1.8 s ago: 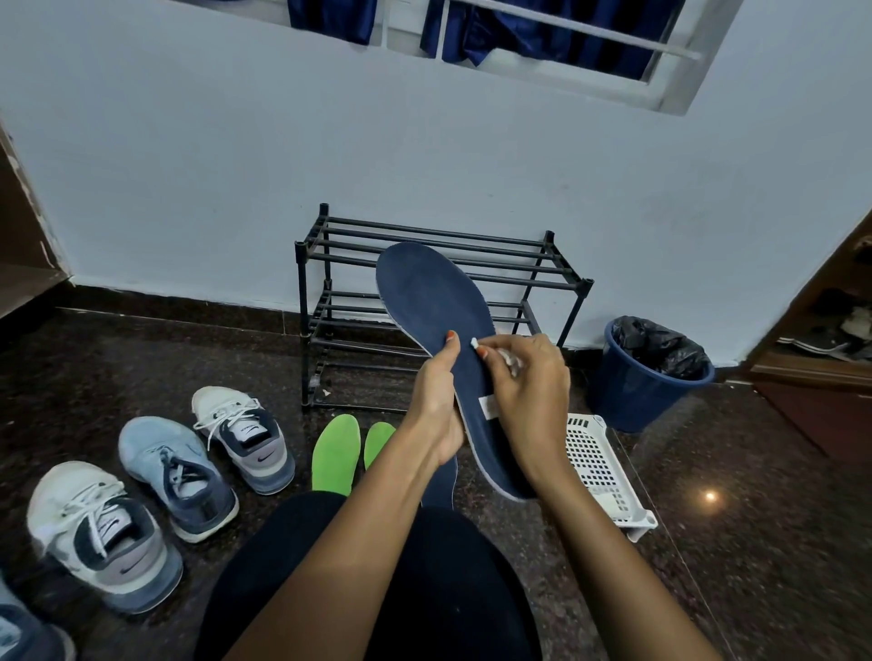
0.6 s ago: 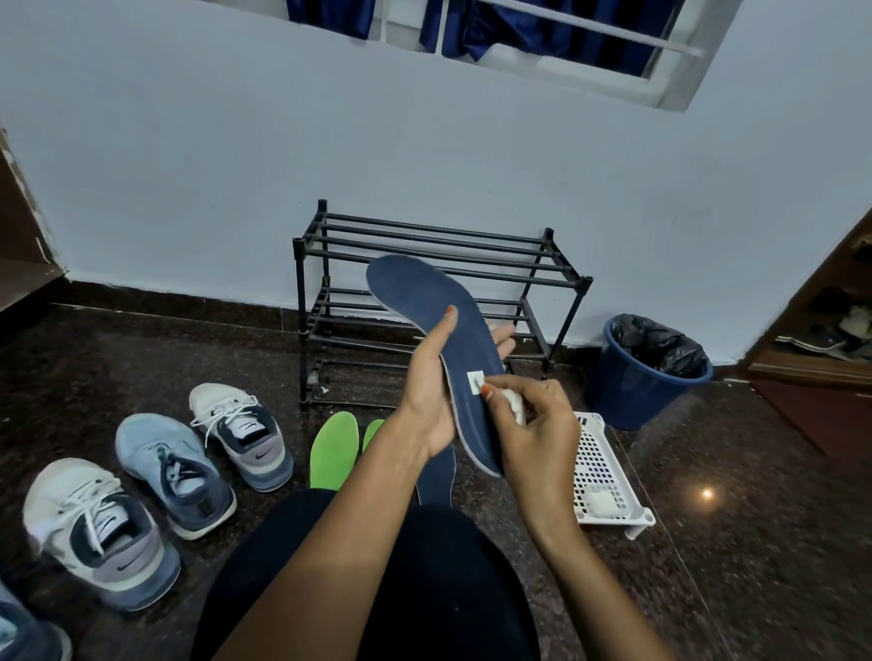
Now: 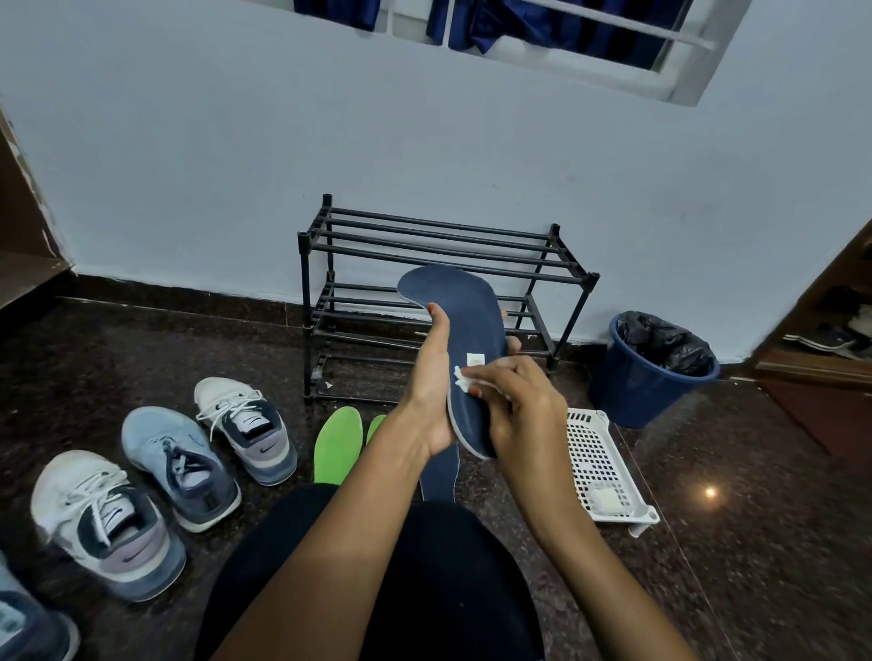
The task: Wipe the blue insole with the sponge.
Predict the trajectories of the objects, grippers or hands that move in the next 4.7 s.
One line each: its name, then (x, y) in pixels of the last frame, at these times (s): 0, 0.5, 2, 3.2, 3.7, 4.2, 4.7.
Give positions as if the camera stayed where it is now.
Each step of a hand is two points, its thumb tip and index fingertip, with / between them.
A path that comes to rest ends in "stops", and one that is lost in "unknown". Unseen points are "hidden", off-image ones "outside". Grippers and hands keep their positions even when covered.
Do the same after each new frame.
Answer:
navy blue insole: (473, 341) (471, 343) (467, 332) (458, 339) (458, 339) (456, 333) (453, 330)
small white wiping pad: (470, 382) (468, 395) (466, 398) (471, 422) (473, 423) (471, 398) (471, 388)
left hand: (437, 300)/(520, 338) (431, 301)/(514, 341) (438, 303)/(515, 333) (422, 301)/(497, 320) (422, 302)/(496, 319) (423, 305)/(506, 321) (418, 305)/(507, 315)
right hand: (480, 384)/(464, 369) (466, 394)/(460, 388) (468, 396)/(455, 389) (474, 422)/(462, 414) (476, 424)/(464, 414) (475, 404)/(466, 390) (475, 393)/(467, 381)

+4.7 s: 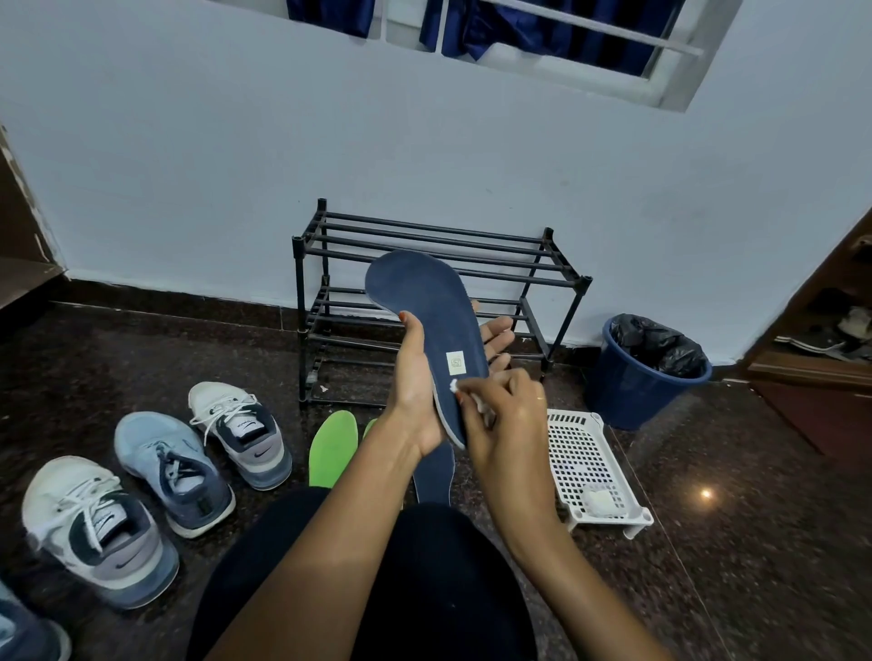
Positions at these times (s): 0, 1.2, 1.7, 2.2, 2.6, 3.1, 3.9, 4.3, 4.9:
navy blue insole: (446, 334) (460, 338) (459, 338) (453, 337) (461, 337) (459, 330) (454, 330) (460, 329) (457, 312)
small white wiping pad: (463, 391) (499, 337) (493, 361) (487, 390) (501, 369) (499, 382) (459, 404) (460, 366) (454, 379)
left hand: (411, 309)/(498, 318) (468, 329)/(506, 341) (458, 327)/(498, 331) (450, 324)/(494, 324) (459, 325)/(503, 329) (468, 310)/(510, 322) (421, 304)/(501, 319) (428, 308)/(516, 342) (428, 305)/(516, 337)
right hand: (468, 396)/(459, 384) (493, 333)/(487, 324) (490, 360)/(484, 350) (472, 386)/(465, 378) (492, 365)/(485, 357) (489, 380)/(484, 365) (459, 407)/(447, 396) (467, 373)/(456, 363) (456, 384)/(447, 370)

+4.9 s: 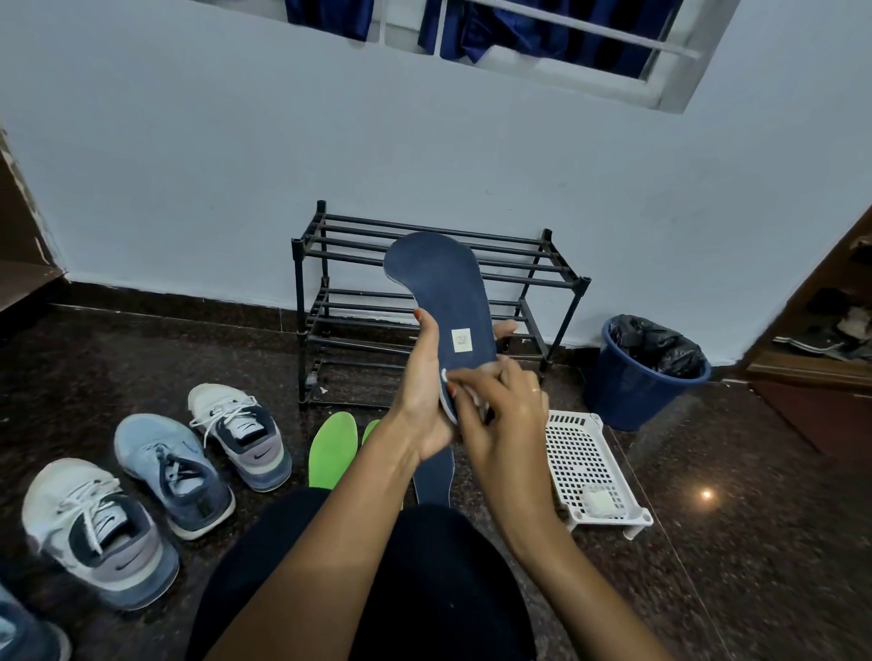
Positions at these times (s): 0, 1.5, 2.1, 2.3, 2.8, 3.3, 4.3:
navy blue insole: (455, 313) (464, 329) (447, 322) (443, 314) (447, 318) (444, 320) (455, 331)
small white wiping pad: (452, 380) (495, 363) (470, 421) (464, 420) (457, 412) (460, 412) (472, 391)
left hand: (426, 306)/(513, 338) (436, 312)/(519, 333) (421, 306)/(495, 322) (420, 302)/(494, 330) (423, 304)/(497, 327) (423, 306)/(494, 324) (427, 311)/(503, 335)
right hand: (454, 385)/(445, 371) (493, 363)/(488, 354) (462, 424)/(454, 412) (453, 421)/(441, 409) (454, 413)/(441, 404) (458, 417)/(447, 406) (486, 395)/(475, 384)

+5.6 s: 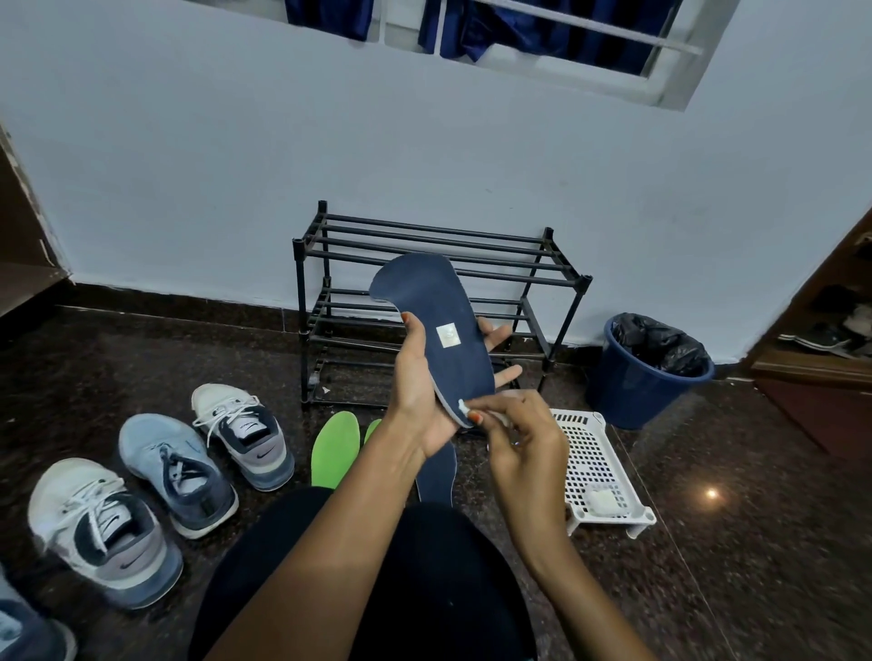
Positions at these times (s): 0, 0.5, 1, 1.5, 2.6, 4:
navy blue insole: (443, 322) (446, 323) (462, 323) (470, 324) (481, 328) (480, 520)
small white wiping pad: (473, 410) (463, 414) (493, 347) (503, 349) (535, 396) (506, 543)
left hand: (419, 305)/(487, 317) (421, 305)/(489, 319) (436, 316)/(518, 334) (447, 323)/(515, 338) (485, 323)/(508, 322) (480, 507)/(474, 493)
right hand: (475, 414)/(463, 398) (461, 418)/(448, 403) (490, 345)/(483, 337) (495, 344)/(488, 336) (517, 388)/(516, 381) (500, 543)/(503, 533)

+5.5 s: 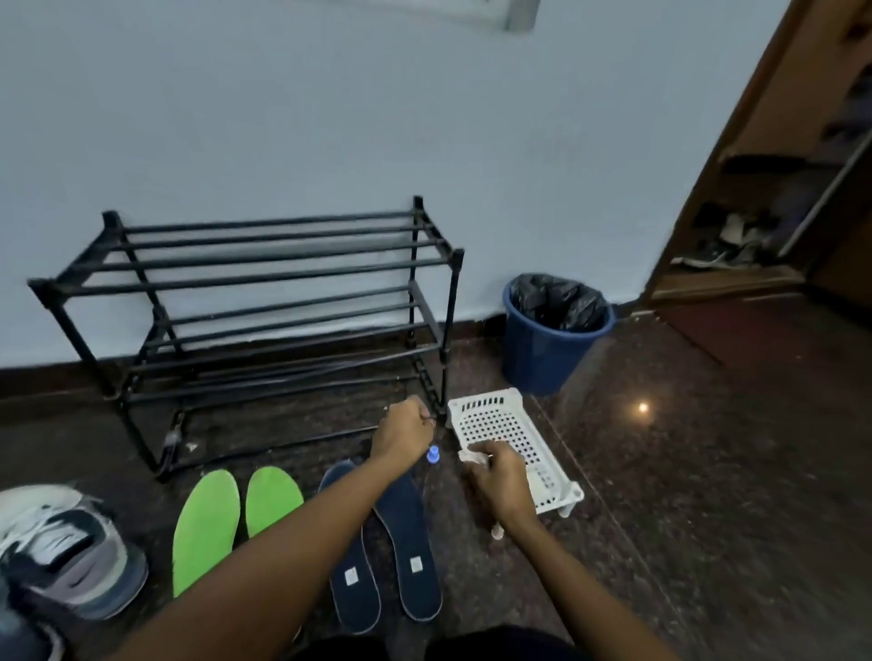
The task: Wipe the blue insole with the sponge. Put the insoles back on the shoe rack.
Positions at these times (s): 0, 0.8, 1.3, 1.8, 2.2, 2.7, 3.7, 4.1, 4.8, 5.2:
lime green insole: (204, 532) (204, 532) (204, 532) (204, 532) (204, 532) (204, 532) (204, 532) (204, 532) (216, 565) (201, 544)
lime green insole: (272, 507) (272, 507) (272, 507) (272, 507) (272, 507) (272, 507) (272, 507) (272, 507) (276, 550) (259, 537)
small white wiping pad: (473, 457) (572, 327) (584, 280) hidden hidden hidden hidden hidden hidden hidden
left hand: (427, 419)/(428, 421) (533, 322)/(526, 296) (538, 286)/(535, 264) (535, 293)/(533, 270) (526, 327)/(522, 297) (460, 380)/(450, 345) (216, 486)/(195, 442) (215, 559)/(198, 523) (209, 618)/(183, 604) (187, 599)/(175, 585)
right hand: (471, 464)/(472, 450) (570, 327)/(574, 324) (584, 281)/(591, 279) (583, 295)/(588, 293) (558, 322)/(562, 317) (504, 381)/(502, 375) (303, 488)/(306, 486) (286, 550)/(293, 538) (283, 581)/(302, 566) (273, 565)/(281, 556)

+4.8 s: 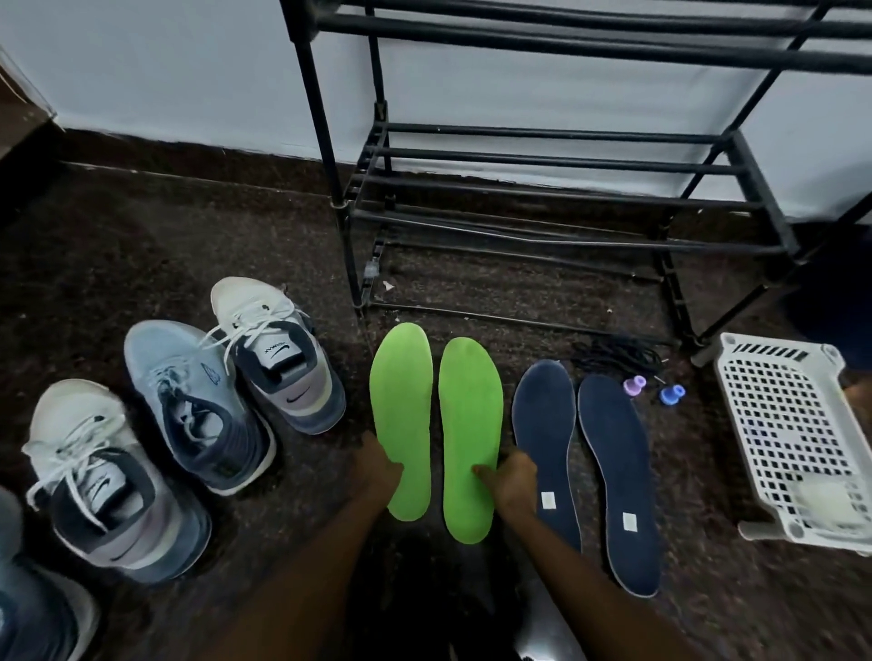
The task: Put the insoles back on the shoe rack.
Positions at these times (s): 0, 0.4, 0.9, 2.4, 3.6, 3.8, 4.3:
lime green insole: (403, 420) (404, 404) (397, 324) (422, 167) stops
lime green insole: (470, 436) (474, 428) (512, 337) (506, 175) (506, 168) stops
left hand: (395, 471)/(370, 444) (386, 455)/(378, 439) (373, 390)/(360, 375) (407, 191)/(393, 191) (513, 434)/(499, 429) (532, 463)/(499, 449) (539, 475)/(529, 464)
right hand: (471, 470)/(490, 460) (479, 463)/(495, 461) (522, 388)/(537, 386) (513, 189)/(530, 185) (615, 448)/(639, 450) (617, 482)/(658, 485) (631, 486)/(639, 490)

